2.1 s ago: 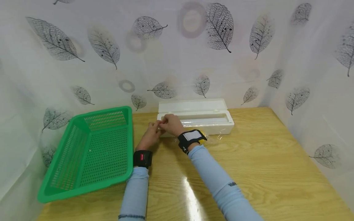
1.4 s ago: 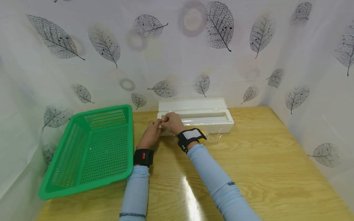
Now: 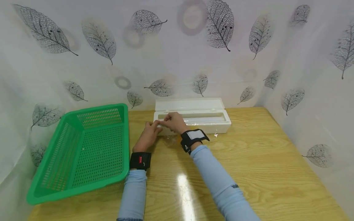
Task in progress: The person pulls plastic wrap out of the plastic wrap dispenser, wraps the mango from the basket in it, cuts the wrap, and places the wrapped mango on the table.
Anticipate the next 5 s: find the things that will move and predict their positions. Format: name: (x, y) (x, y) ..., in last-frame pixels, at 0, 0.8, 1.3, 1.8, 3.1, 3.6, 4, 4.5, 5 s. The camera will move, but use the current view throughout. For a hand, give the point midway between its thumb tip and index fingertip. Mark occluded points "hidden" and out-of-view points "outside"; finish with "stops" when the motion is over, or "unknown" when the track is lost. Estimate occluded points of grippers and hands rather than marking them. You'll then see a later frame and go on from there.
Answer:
right hand: (162, 123) (163, 124) (164, 124) (165, 124) (167, 125) stops

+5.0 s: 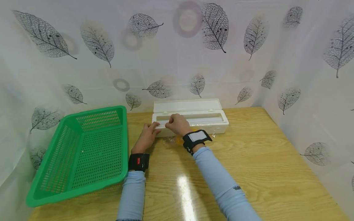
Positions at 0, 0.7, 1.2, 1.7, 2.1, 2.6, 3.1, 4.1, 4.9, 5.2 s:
clear plastic wrap sheet: (192, 128) (193, 128) (193, 127) (194, 127) (194, 129) (173, 136) (171, 137) (174, 136) stops

